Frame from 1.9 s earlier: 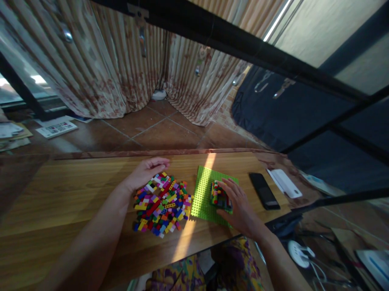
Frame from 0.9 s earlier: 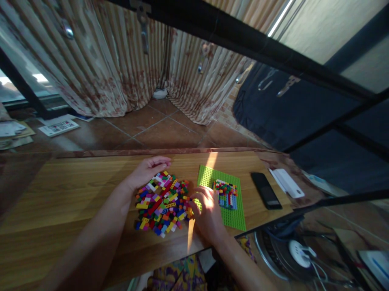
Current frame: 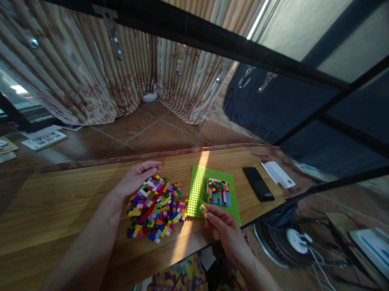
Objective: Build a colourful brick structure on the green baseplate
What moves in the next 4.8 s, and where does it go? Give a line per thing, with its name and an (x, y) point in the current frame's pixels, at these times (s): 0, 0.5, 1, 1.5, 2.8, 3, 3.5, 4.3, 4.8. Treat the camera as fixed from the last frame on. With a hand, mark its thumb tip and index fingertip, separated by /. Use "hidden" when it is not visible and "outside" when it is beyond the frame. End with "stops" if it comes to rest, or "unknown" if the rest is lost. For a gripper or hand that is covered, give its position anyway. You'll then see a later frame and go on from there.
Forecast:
small green brick: (201, 208) (222, 219) (225, 234) (257, 268) hidden hidden (227, 204) (225, 192) (219, 190)
small orange brick: (204, 212) (224, 223) (228, 236) (261, 271) (222, 211) (219, 205) (225, 206) (218, 195) (216, 191)
left hand: (159, 170)/(161, 164) (157, 165)/(156, 161) (221, 244)/(216, 231) (261, 282)/(256, 274) (209, 209)/(215, 219) (219, 207)/(220, 219) (229, 208)/(229, 222) (221, 197)/(219, 211) (220, 194)/(220, 205)
right hand: (207, 213)/(203, 207) (227, 226)/(221, 226) (233, 247)/(225, 242) (266, 281)/(249, 262) (228, 209)/(221, 212) (224, 205)/(219, 211) (231, 204)/(228, 208) (228, 192)/(224, 193) (223, 191)/(219, 192)

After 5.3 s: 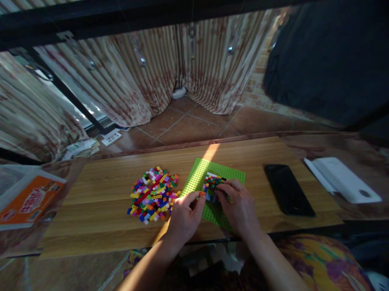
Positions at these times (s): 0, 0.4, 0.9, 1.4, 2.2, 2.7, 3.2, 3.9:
small orange brick: (202, 194) (200, 199) (200, 204) (201, 204) (201, 204) (202, 202) (201, 203) hidden
left hand: (206, 198)/(207, 203) (202, 204)/(204, 208) (202, 208)/(205, 213) (203, 209)/(205, 213) (203, 208)/(206, 211) stops
right hand: (218, 190)/(215, 190) (217, 189)/(216, 190) (221, 192)/(215, 191) (219, 193)/(214, 191) (222, 194)/(216, 192) (206, 207)/(201, 201) (205, 206)/(202, 206) (226, 190)/(219, 187)

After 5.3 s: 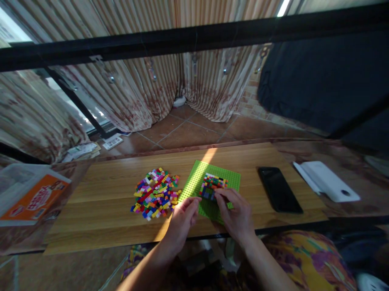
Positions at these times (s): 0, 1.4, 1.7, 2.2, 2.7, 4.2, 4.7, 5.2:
small purple brick: hidden hidden (231, 189) (223, 182) (211, 182) (227, 196) (229, 187) (220, 182)
left hand: (197, 200)/(201, 201) (211, 206)/(215, 202) (208, 202)/(207, 196) (200, 200)/(199, 191) stops
right hand: (217, 195)/(212, 194) (211, 207)/(205, 206) (231, 193)/(230, 188) (228, 187)/(224, 184) (216, 183)/(212, 184) (228, 199)/(226, 197) (229, 189)/(229, 190) (223, 185)/(218, 183)

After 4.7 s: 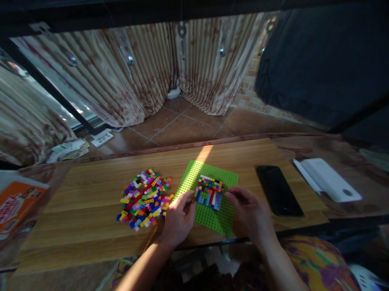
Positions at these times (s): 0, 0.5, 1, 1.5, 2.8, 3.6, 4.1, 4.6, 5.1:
small purple brick: (226, 192) (216, 187) (211, 188) (208, 187) hidden hidden hidden hidden hidden
right hand: (226, 194)/(225, 194) (220, 190)/(213, 188) (214, 190)/(208, 190) (213, 191)/(206, 189) (210, 192)/(206, 187) (210, 191)/(205, 190) (220, 188)/(215, 186) (218, 190)/(212, 189) (214, 190)/(208, 191)

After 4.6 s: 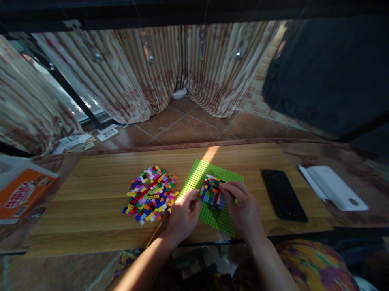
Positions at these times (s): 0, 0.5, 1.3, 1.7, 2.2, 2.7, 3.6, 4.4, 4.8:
left hand: (198, 201)/(201, 193) (198, 201)/(201, 193) (198, 201)/(201, 194) (197, 201)/(201, 193) (199, 198)/(202, 189) (205, 192)/(210, 189) (208, 191)/(212, 190) (211, 191)/(212, 189) (207, 192)/(208, 187)
right hand: (224, 189)/(218, 188) (220, 189)/(214, 190) (228, 190)/(221, 188) (225, 193)/(216, 190) (225, 195)/(215, 190) (225, 193)/(216, 189) (224, 192)/(215, 188) (221, 195)/(212, 188) (220, 193)/(209, 186)

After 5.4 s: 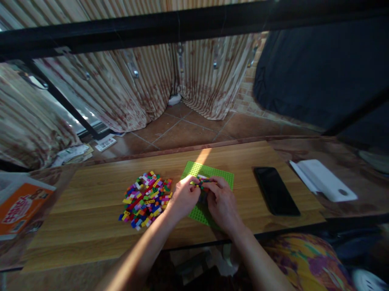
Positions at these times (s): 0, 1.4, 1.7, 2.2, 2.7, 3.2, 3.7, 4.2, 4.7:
left hand: (197, 191)/(201, 188) (198, 184)/(199, 188) (199, 185)/(198, 185) (200, 185)/(197, 184) (196, 183)/(193, 183) (196, 187)/(193, 186) stops

